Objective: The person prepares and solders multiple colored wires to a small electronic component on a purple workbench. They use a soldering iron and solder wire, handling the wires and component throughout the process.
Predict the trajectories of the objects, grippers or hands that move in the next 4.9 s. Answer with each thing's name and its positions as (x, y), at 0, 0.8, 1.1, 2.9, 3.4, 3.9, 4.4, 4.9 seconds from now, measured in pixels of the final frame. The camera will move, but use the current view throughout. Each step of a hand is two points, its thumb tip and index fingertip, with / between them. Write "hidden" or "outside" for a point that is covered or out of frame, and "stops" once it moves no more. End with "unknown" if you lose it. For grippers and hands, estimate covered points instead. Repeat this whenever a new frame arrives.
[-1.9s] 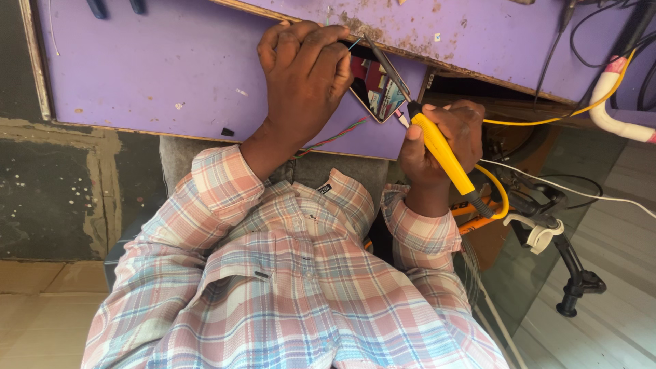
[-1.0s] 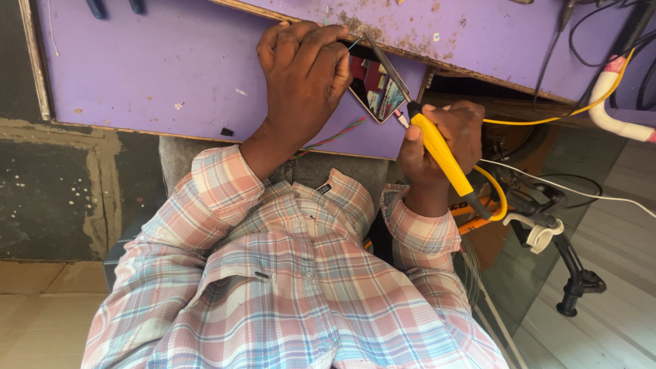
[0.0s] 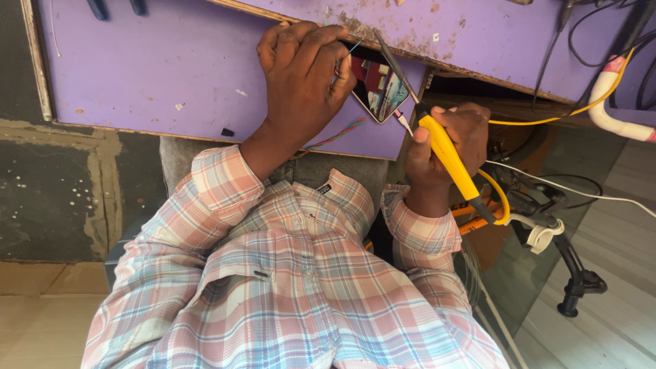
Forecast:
small round black speaker with blue and green leads: hidden hidden hidden (312, 72) (315, 70) (309, 73) (272, 71) (296, 87)
left hand: (344, 61)/(340, 55) (343, 61)/(341, 51) (345, 59)/(342, 52) (346, 81)/(341, 73) (348, 82)/(345, 76) (344, 81)/(342, 73) (323, 72)/(322, 60) (299, 97)/(311, 80)
right hand: (414, 129)/(436, 112) (413, 125)/(433, 112) (410, 125)/(433, 112) outside/(591, 2) (406, 83)/(405, 72) (417, 64)/(415, 68) (334, 73)/(332, 64) (354, 95)/(349, 93)

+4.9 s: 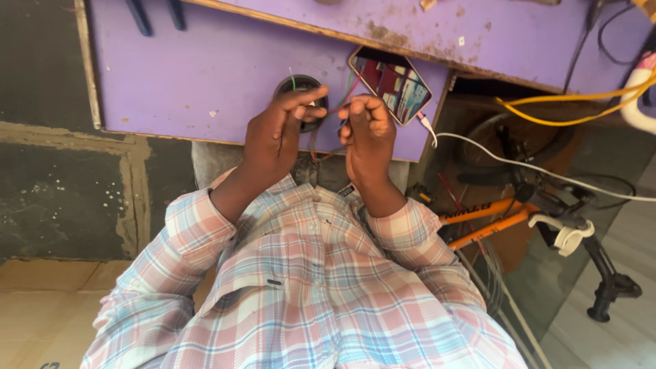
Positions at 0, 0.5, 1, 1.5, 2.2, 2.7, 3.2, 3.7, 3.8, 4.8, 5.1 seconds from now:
small round black speaker with blue and green leads: (300, 100) (301, 110) (297, 100) (303, 99) (309, 98) (307, 82) (300, 79) (272, 74) (272, 80) (282, 87) (281, 86)
left hand: (301, 110)/(313, 94) (295, 102)/(296, 92) (309, 119)/(312, 104) (308, 115)/(307, 117) (310, 103)/(313, 105) (312, 65)/(312, 63) (296, 103)/(296, 89) (284, 105)/(283, 86) (287, 103)/(281, 91) (268, 81)/(272, 71) (279, 85)/(280, 71)
right hand: (358, 106)/(354, 104) (352, 113)/(353, 106) (336, 117)/(337, 114) (312, 131)/(312, 125) (316, 119)/(312, 107) (316, 97)/(309, 91) (309, 108)/(305, 91) (319, 101)/(313, 99) (325, 104)/(321, 103) (339, 104)/(346, 83) (339, 101)/(342, 86)

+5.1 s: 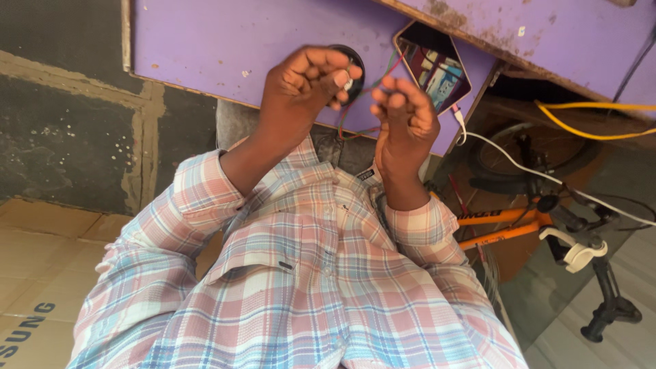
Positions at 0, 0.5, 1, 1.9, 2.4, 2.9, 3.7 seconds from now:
small round black speaker with blue and green leads: (339, 75) (338, 78) (334, 74) (335, 73) (342, 60) stops
left hand: (341, 74)/(345, 60) (342, 76)/(337, 53) (320, 66)/(314, 50) (283, 49)/(276, 65) unknown
right hand: (397, 98)/(401, 81) (392, 101)/(402, 98) (397, 101)/(407, 91) (416, 95)/(427, 85) (434, 81)/(443, 69) (414, 83)/(425, 68) (395, 90)/(403, 81)

